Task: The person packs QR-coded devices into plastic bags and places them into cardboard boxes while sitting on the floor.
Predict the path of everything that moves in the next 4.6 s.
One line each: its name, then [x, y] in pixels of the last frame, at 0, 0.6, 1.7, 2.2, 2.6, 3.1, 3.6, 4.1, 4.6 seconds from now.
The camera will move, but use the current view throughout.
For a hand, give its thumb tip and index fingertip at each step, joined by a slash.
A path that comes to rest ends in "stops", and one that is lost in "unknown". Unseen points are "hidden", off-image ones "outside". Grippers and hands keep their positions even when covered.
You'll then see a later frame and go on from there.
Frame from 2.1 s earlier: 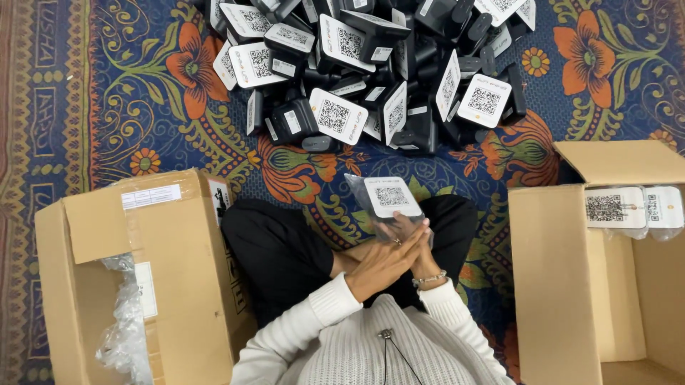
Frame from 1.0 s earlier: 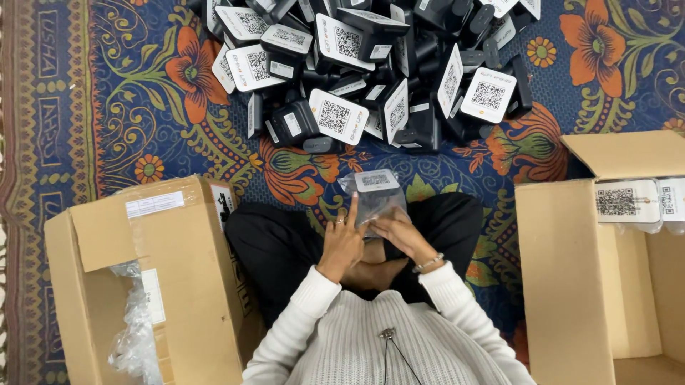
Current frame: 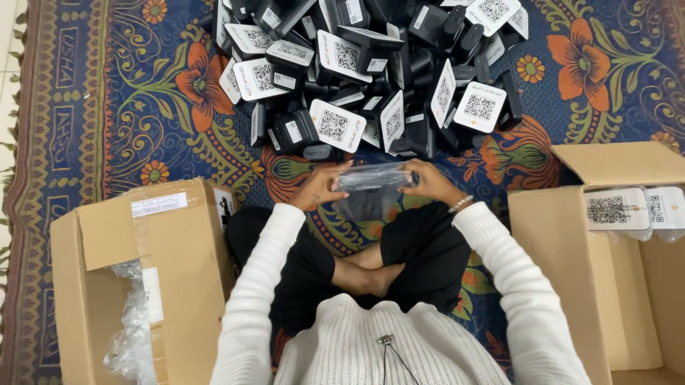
black QR code device: [371, 190] [368, 195] [368, 199] [360, 210] [429, 208] outside [632, 211] [594, 209] [594, 212]
clear plastic bag: [371, 186] [368, 197] [374, 195] [360, 209] [430, 206] outside [631, 213] [596, 210] [596, 219]
left hand: [344, 198]/[330, 189] [345, 192]/[350, 165] [346, 222]/[344, 188] [347, 214]/[337, 203] [377, 206]/[372, 204] [417, 261]/[427, 237] stops
right hand: [399, 191]/[401, 176] [393, 188]/[391, 167] [365, 217]/[361, 197] [363, 212]/[367, 204] [417, 213]/[423, 205] [654, 270]/[669, 273] [590, 224]/[599, 221] [552, 228]/[566, 224] [570, 236]/[596, 243]

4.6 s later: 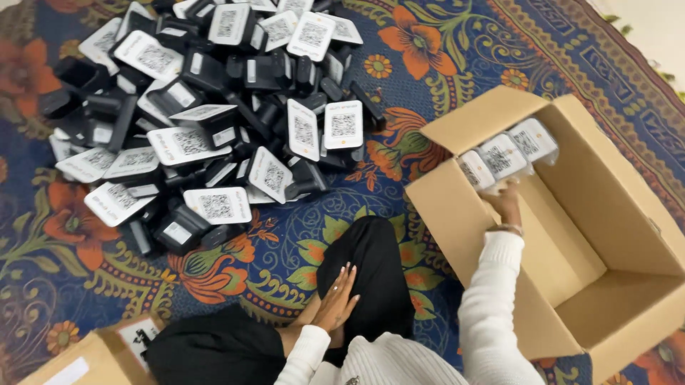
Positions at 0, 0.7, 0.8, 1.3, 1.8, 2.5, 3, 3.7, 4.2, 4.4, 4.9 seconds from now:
black QR code device: [181, 229] [181, 229] [178, 238] [187, 243] [252, 266] [275, 261] [263, 263] stops
clear plastic bag: hidden hidden hidden hidden hidden hidden hidden outside outside outside [224, 267]
left hand: [357, 296]/[352, 267] [234, 261]/[219, 251] [210, 248]/[186, 245] [193, 252]/[190, 244] [268, 284]/[254, 262] [266, 274]/[262, 270] outside outside outside outside [194, 292]/[195, 280]
right hand: [484, 190]/[510, 183] [295, 310]/[289, 282] [295, 315]/[288, 287] [286, 295]/[290, 277] [269, 256]/[264, 242] [294, 256]/[296, 237] [294, 307]/[296, 299] [294, 307]/[296, 301] [290, 296]/[289, 293] [261, 318]/[253, 308] [264, 265]/[270, 250]

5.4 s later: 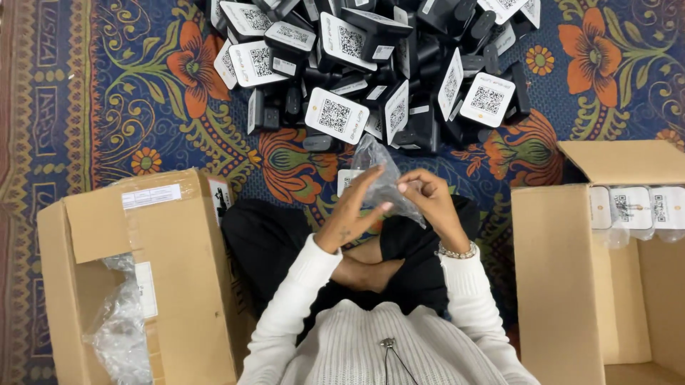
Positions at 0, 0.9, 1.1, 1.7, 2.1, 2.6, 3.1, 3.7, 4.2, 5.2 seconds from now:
clear plastic bag: [382, 182] [381, 199] [383, 198] [402, 197] [413, 206] [409, 202] [402, 200] [393, 205] [393, 207] [399, 203]
left hand: [383, 201]/[377, 169] [362, 177]/[361, 172] [361, 182]/[356, 176] [356, 193]/[357, 191] [379, 213]/[374, 196] [352, 197]/[357, 198] [401, 177]/[396, 155] [354, 151]/[345, 149] [321, 150]/[323, 152] [334, 166]/[338, 157]
right hand: [406, 183]/[406, 181] [413, 193]/[424, 182] [417, 186]/[424, 180] [464, 165]/[462, 164] [476, 164]/[478, 167] [469, 163]/[472, 164] [428, 164]/[433, 158] [449, 228]/[463, 203] [453, 201]/[457, 196] [458, 205]/[461, 183]

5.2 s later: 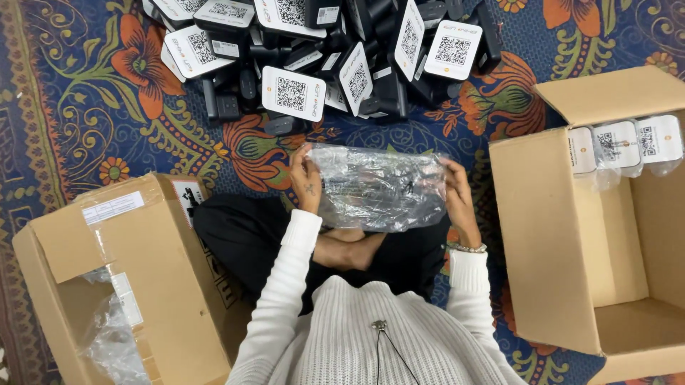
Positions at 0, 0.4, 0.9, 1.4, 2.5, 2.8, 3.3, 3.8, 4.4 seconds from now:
black QR code device: [330, 164] [330, 164] [330, 164] [330, 164] [330, 164] [330, 164] [330, 164] [344, 172] [429, 180]
clear plastic bag: [378, 188] [420, 172] [416, 171] [414, 192] [314, 157] [295, 169] [305, 173] [291, 174] [299, 171]
left hand: [306, 157]/[310, 146] [364, 151]/[352, 134] [349, 175]/[345, 168] [347, 194]/[345, 190] [257, 204]/[243, 186] [332, 221]/[320, 193] [302, 201]/[302, 195] [298, 190]/[294, 162] [317, 200]/[314, 160]
right hand: [440, 184]/[441, 160] [485, 193]/[476, 186] [466, 199]/[468, 195] [464, 228]/[462, 217] [385, 159]/[383, 157] [325, 199]/[323, 191] [357, 179]/[348, 171] [344, 166]/[348, 148] [442, 179]/[422, 174]

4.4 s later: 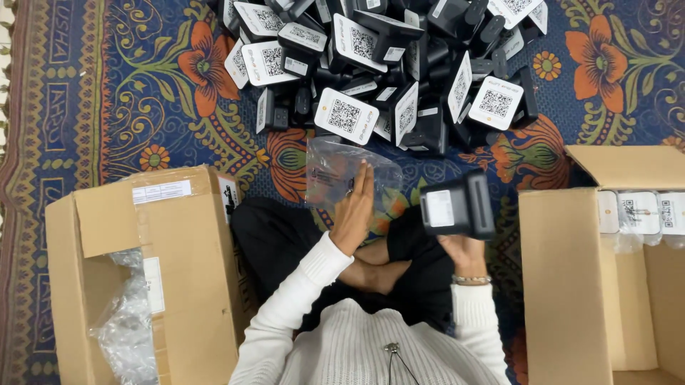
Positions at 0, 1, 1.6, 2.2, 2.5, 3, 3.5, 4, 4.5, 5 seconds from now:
black QR code device: [456, 206] [389, 217] [362, 204] [366, 198] [360, 195] [361, 191] [375, 187] [377, 192] [378, 183] [384, 181]
clear plastic bag: [349, 174] [345, 197] [350, 197] [363, 206] [364, 202] [363, 197] [376, 182] [379, 184] [379, 182] [385, 179]
left hand: [361, 203]/[365, 166] [371, 228]/[374, 180] [390, 245]/[402, 203] [386, 244]/[389, 239] [358, 236]/[369, 217] [351, 218]/[347, 212] [341, 190]/[334, 183] [362, 186]/[363, 179] [352, 182]/[364, 151] [363, 213]/[369, 182]
right hand: [471, 204]/[453, 198] [406, 222]/[411, 205] [388, 223]/[391, 205] [371, 223]/[368, 205] [376, 218]/[385, 197] [405, 195]/[407, 197] [407, 180]/[405, 161] [403, 179]/[409, 180] [401, 177]/[395, 157] [380, 180]/[392, 154]

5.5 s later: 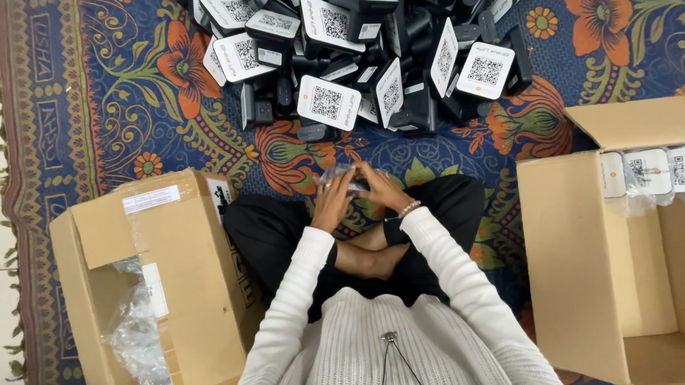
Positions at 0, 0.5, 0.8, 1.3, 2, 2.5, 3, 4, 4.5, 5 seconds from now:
black QR code device: [348, 182] [338, 191] [418, 182] [679, 256] [624, 215] [631, 217] [647, 208] stops
clear plastic bag: [345, 180] [339, 190] [422, 179] outside [630, 215] [630, 217] [646, 210] stops
black QR code device: [485, 71] [485, 71] [485, 71] [485, 71] [485, 71] [485, 71] [485, 71] [485, 71] [501, 93] [372, 168]
left hand: [350, 199]/[347, 169] [335, 188]/[317, 182] [405, 180]/[388, 167] [455, 248]/[470, 229] [451, 244]/[462, 224] [455, 243]/[466, 224] [418, 241]/[426, 214] [369, 242]/[360, 212] [372, 239]/[361, 210] [368, 244]/[357, 202]
right hand: [357, 194]/[352, 167] [350, 187]/[356, 166] [439, 189]/[451, 173] outside [634, 223]/[658, 226] [624, 220]/[668, 241] [586, 142]/[626, 136] [486, 87]/[505, 73] [502, 116]/[504, 123] [403, 157]/[414, 151]

